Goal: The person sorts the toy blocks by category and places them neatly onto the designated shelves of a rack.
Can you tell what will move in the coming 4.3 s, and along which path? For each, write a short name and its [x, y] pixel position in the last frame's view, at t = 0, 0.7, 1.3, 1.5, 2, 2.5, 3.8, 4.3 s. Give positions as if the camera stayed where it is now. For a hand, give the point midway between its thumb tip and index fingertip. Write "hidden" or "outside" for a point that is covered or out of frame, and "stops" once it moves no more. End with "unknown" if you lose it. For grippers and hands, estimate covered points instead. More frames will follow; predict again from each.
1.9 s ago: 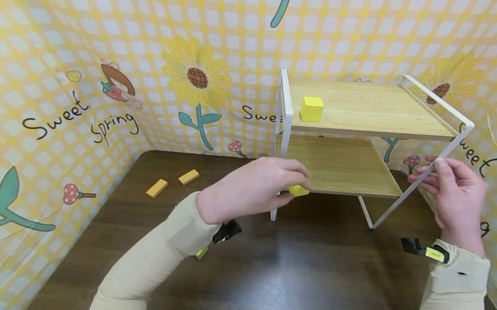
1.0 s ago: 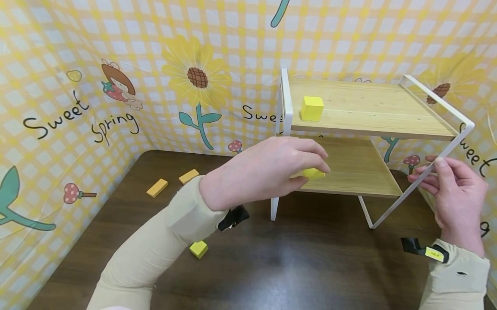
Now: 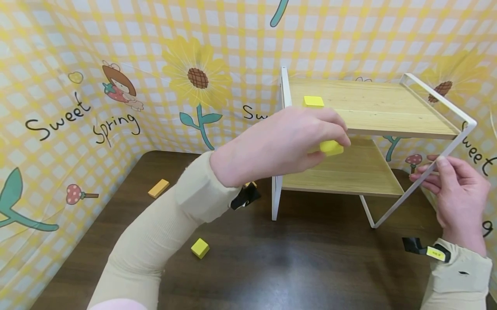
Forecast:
yellow cube: [331, 146] [343, 117] [351, 100] [350, 99] [349, 105] [350, 108] [346, 110] [346, 110]
left hand: [323, 149] [334, 120] [341, 100] [339, 99] [338, 102] [340, 104] [350, 99] [342, 99]

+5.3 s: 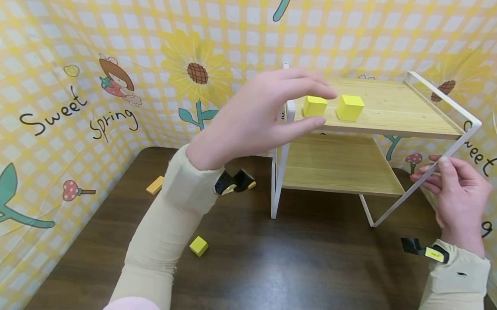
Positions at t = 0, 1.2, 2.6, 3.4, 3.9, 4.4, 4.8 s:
left hand: [319, 110] [245, 132] [225, 189] [212, 229] [203, 246] [199, 248] [199, 249]

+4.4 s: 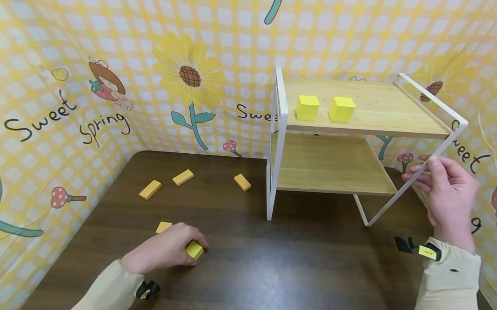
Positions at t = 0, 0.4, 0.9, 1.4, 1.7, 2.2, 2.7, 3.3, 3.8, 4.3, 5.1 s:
yellow cube: [194, 250] [195, 250] [197, 245] [201, 240] [204, 237] [210, 234] [218, 231] [227, 228] [237, 226] [254, 220] [277, 208]
left hand: [194, 253] [194, 253] [195, 247] [199, 241] [202, 239] [209, 234] [216, 232] [226, 229] [235, 227] [251, 221] [273, 211]

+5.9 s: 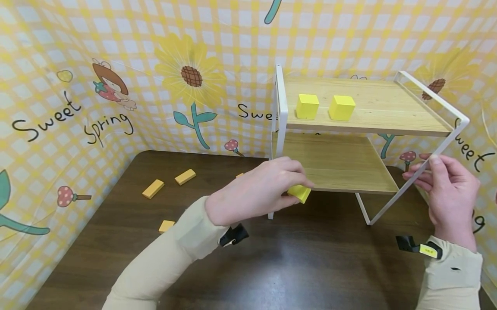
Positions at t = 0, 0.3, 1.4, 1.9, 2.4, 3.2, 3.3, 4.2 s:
yellow cube: [300, 192] [302, 192] [303, 189] [312, 181] [324, 169] [352, 143] [357, 138] [387, 95]
left hand: [296, 195] [297, 195] [300, 192] [308, 183] [320, 169] [351, 143] [355, 138] [382, 98]

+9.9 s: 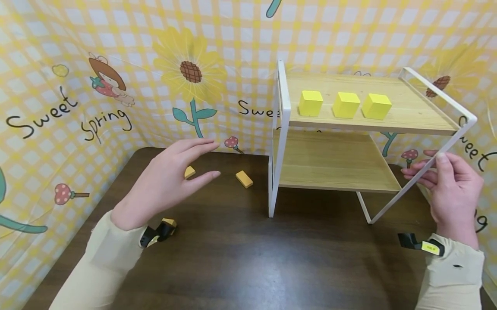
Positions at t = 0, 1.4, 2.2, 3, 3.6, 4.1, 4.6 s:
left hand: [210, 161] [177, 206] [173, 213] [168, 225] [169, 226] [172, 221] [174, 218]

